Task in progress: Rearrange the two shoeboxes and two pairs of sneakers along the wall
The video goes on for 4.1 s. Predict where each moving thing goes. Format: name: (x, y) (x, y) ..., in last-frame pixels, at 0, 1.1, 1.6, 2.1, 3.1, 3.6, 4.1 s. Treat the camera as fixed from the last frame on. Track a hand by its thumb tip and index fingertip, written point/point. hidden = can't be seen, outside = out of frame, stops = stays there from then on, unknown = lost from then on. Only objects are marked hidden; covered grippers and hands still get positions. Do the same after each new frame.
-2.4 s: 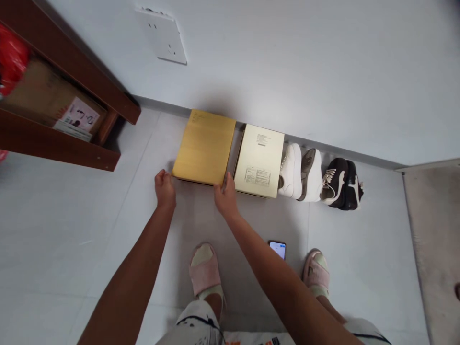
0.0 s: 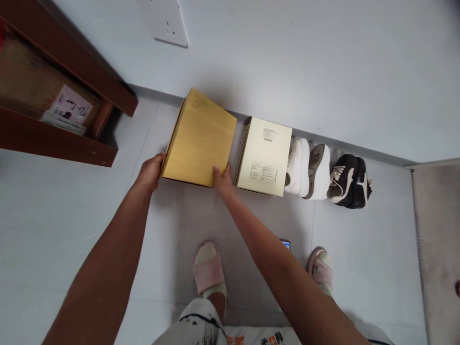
gold MMOK shoebox: (199, 139) (212, 136) (205, 140) (207, 138) stops
left hand: (167, 153)/(168, 156) (186, 161)/(190, 164) (171, 159)/(173, 159) (177, 151)/(175, 149) (254, 169)/(242, 156) (250, 169)/(247, 165) (249, 167)/(247, 160)
right hand: (215, 164)/(225, 160) (222, 164)/(231, 151) (214, 169)/(223, 161) unknown

